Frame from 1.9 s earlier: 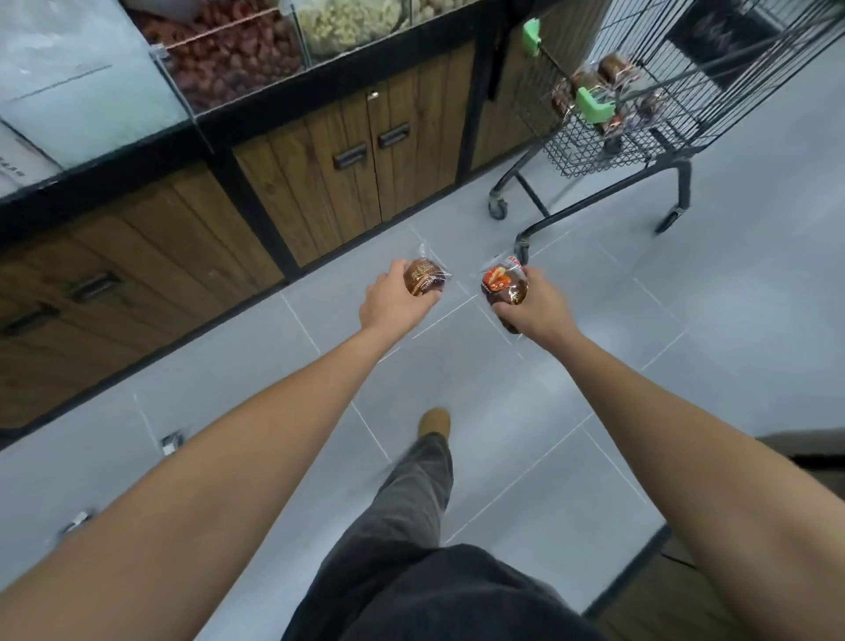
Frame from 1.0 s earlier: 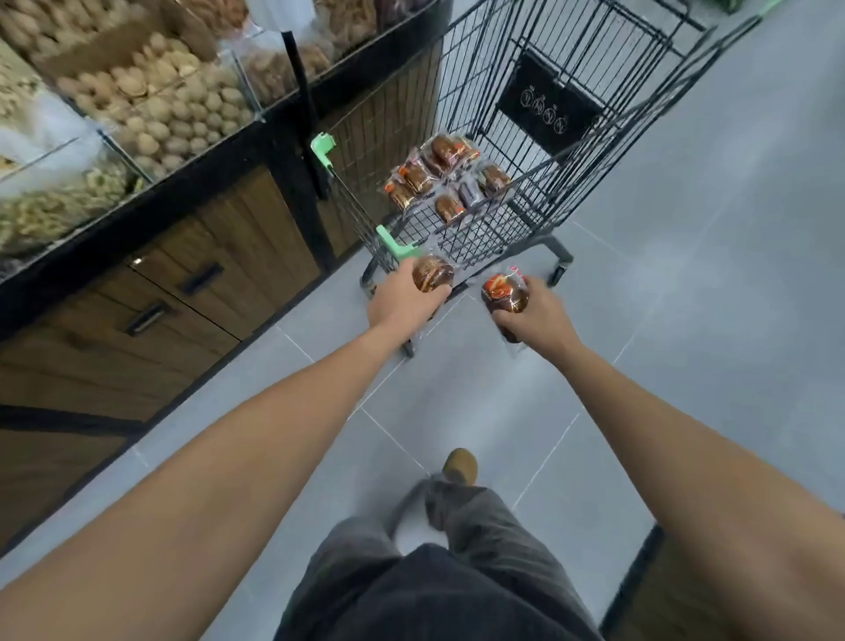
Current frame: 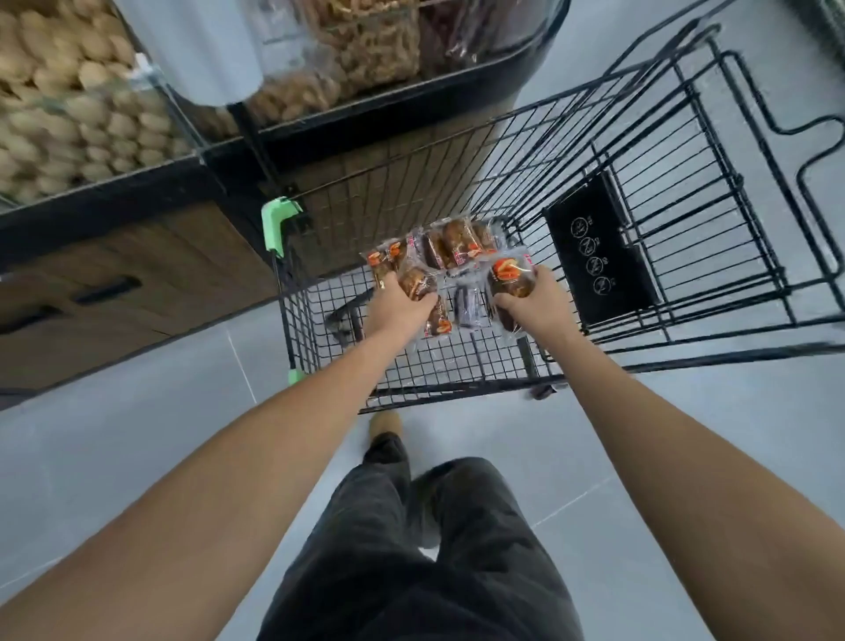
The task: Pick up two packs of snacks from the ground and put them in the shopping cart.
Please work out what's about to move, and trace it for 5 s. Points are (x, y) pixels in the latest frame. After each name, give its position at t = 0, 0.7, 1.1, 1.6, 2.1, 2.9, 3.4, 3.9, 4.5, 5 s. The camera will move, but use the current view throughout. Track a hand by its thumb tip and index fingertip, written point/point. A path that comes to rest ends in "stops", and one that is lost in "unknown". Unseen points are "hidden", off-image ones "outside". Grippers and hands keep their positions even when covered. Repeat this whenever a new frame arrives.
brown wrapped snack pack: (416, 282) (408, 301) (405, 304) (399, 320) (399, 320) hidden hidden hidden hidden hidden
brown snack pack with orange logo: (511, 278) (463, 292) (456, 295) (459, 290) (459, 290) hidden hidden hidden hidden hidden
left hand: (436, 289)/(407, 278) (425, 300)/(399, 306) (425, 295)/(392, 305) (406, 302)/(372, 297) (208, 488)/(164, 477) outside outside unknown
right hand: (496, 296)/(519, 277) (455, 297)/(477, 287) (449, 296)/(472, 286) (426, 306)/(429, 297) (267, 443)/(248, 412) outside outside unknown

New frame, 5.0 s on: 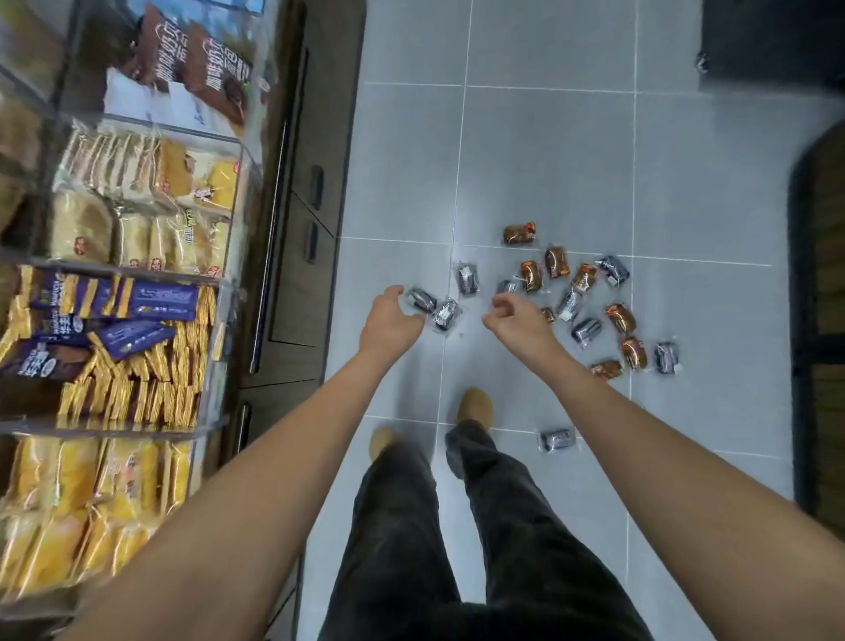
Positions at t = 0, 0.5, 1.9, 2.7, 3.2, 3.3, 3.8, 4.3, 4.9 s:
dark wrapped snack pack: (421, 300) (421, 300) (434, 302) (555, 316) outside outside outside outside outside
dark snack pack with white label: (446, 315) (446, 315) (466, 313) (610, 386) outside outside outside outside outside
left hand: (420, 313)/(400, 284) (431, 296)/(431, 280) (434, 309)/(430, 289) (559, 339)/(561, 293) outside/(768, 614) outside outside outside outside
right hand: (485, 316)/(488, 301) (450, 292)/(466, 285) (459, 324)/(477, 306) (580, 396)/(642, 385) outside outside outside outside outside

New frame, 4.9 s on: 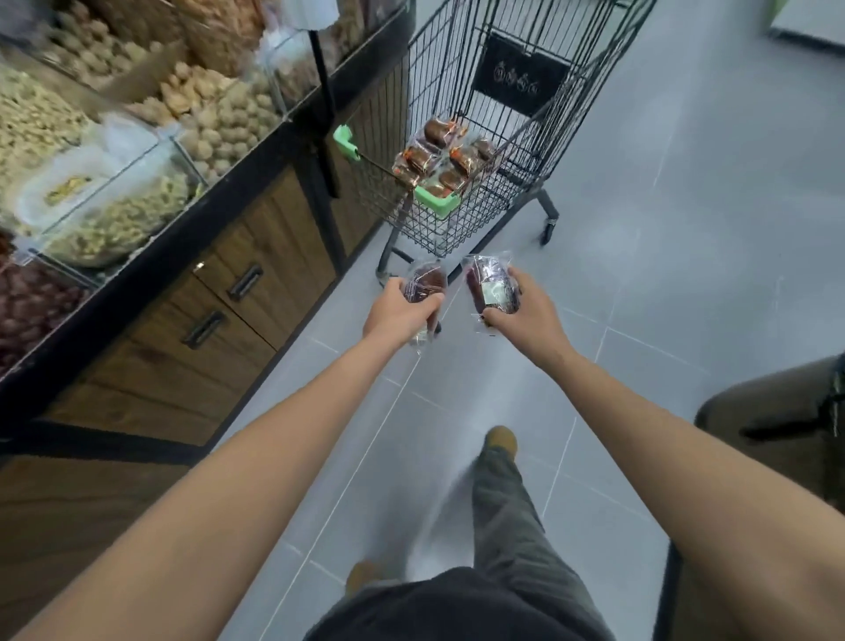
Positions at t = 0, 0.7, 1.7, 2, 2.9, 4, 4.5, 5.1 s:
dark wrapped snack pack: (425, 284) (482, 116) (454, 137) (449, 150) (465, 129) hidden hidden hidden
dark snack pack with white label: (492, 287) (535, 88) (484, 111) (477, 127) (487, 96) hidden hidden hidden
left hand: (443, 294)/(417, 293) (497, 102)/(470, 136) (461, 133)/(444, 154) (456, 148)/(438, 168) (448, 134)/(425, 147) (402, 479)/(378, 543) outside outside
right hand: (486, 314)/(496, 280) (536, 106)/(535, 88) (486, 126)/(484, 118) (480, 140)/(477, 132) (465, 119)/(451, 112) (380, 434)/(340, 443) outside outside

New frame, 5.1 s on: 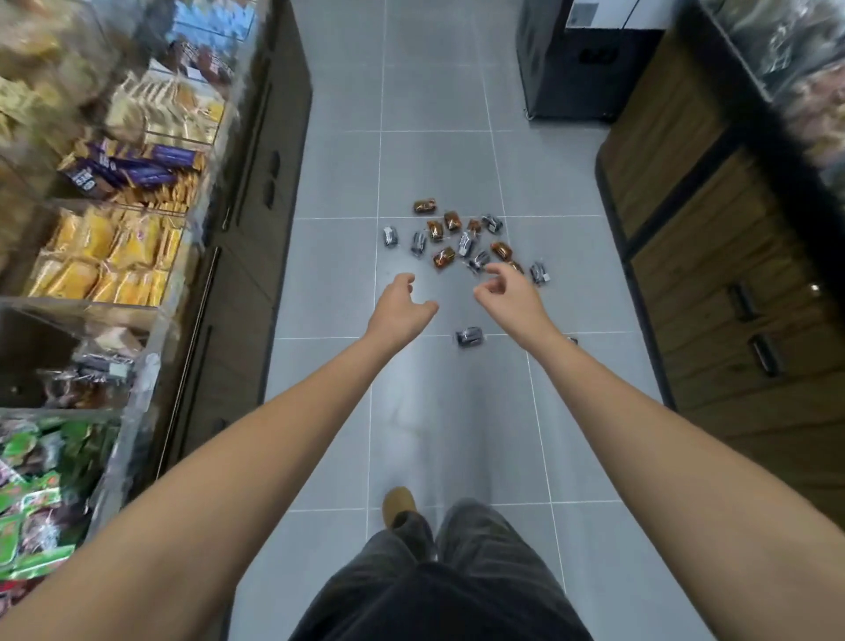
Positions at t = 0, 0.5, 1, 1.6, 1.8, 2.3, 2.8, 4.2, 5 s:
dark snack pack with white print: (419, 243) (419, 243) (419, 243) (419, 243) (419, 243) (419, 243) (419, 242) (558, 213) (777, 594)
brown snack pack with gold lettering: (444, 258) (444, 258) (444, 258) (444, 258) (444, 258) (446, 256) (446, 252) (563, 257) outside
left hand: (435, 300)/(410, 275) (424, 156)/(406, 145) (435, 107)/(421, 105) (430, 164)/(423, 162) (431, 202)/(419, 200) (428, 243)/(412, 238) (425, 240)/(413, 238) (543, 210)/(555, 199) (748, 599)/(773, 575)
right hand: (477, 289)/(481, 268) (455, 151)/(459, 142) (455, 104)/(459, 103) (446, 167)/(454, 172) (444, 204)/(455, 211) (440, 249)/(452, 261) (439, 246)/(450, 255) (545, 238)/(567, 260) outside

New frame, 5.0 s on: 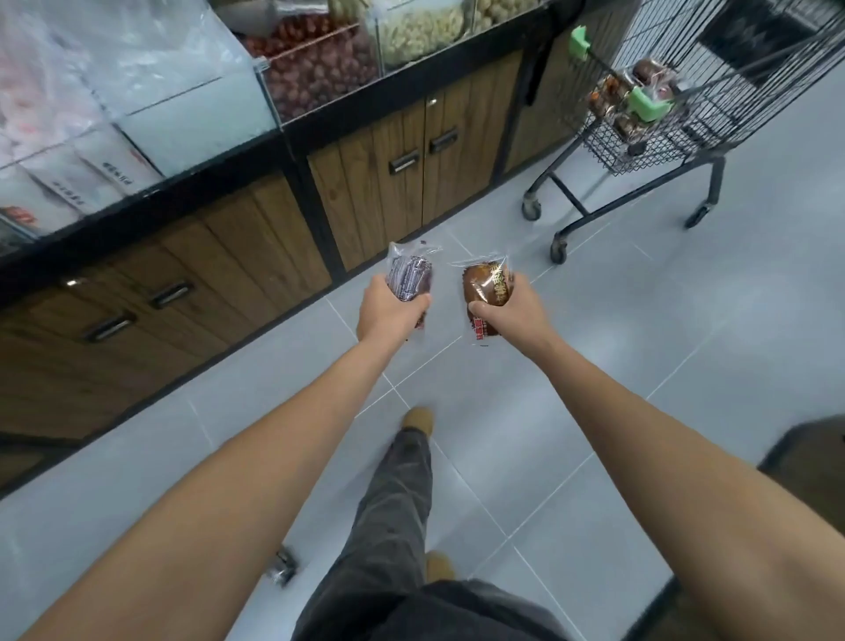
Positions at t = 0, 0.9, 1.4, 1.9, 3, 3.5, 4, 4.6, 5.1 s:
dark snack pack with white print: (411, 276) (633, 89) (698, 37) outside (676, 35) (652, 58) (664, 45) (667, 52) (667, 52)
brown snack pack with gold lettering: (487, 287) (700, 116) (762, 51) outside (699, 29) (664, 56) (679, 38) (683, 45) (683, 45)
left hand: (432, 295)/(402, 282) (657, 93)/(627, 86) (730, 31)/(700, 39) outside (704, 15)/(679, 26) (676, 37)/(649, 48) (688, 24)/(668, 33) (690, 2)/(666, 13) (693, 103)/(660, 120)
right hand: (471, 305)/(491, 284) (690, 109)/(708, 105) (756, 45)/(774, 38) outside (706, 17)/(707, 19) (679, 40)/(677, 40) (696, 26)/(689, 26) (700, 3)/(684, 5) (697, 70)/(675, 74)

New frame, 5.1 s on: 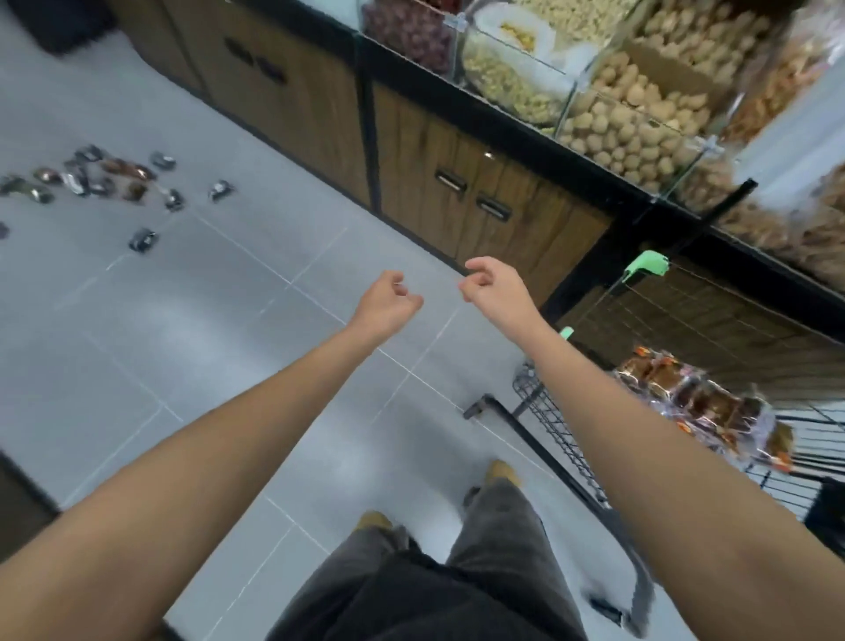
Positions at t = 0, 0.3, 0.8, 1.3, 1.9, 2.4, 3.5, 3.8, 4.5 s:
dark wrapped snack pack: (143, 241) (143, 241) (143, 241) (143, 241) (143, 241) (143, 241) (145, 232) (134, 217) (12, 82)
dark snack pack with white label: (172, 198) (172, 198) (172, 198) (172, 198) (172, 198) (172, 198) (170, 198) (157, 193) (66, 83)
left hand: (420, 297)/(401, 278) (256, 261)/(241, 250) (47, 181)/(28, 182) outside outside outside (150, 230)/(141, 227) (138, 212)/(129, 213) (28, 75)/(25, 74)
right hand: (464, 285)/(463, 271) (287, 253)/(289, 240) (94, 169)/(100, 165) outside outside outside (162, 203)/(179, 192) (150, 197)/(166, 188) (45, 86)/(79, 80)

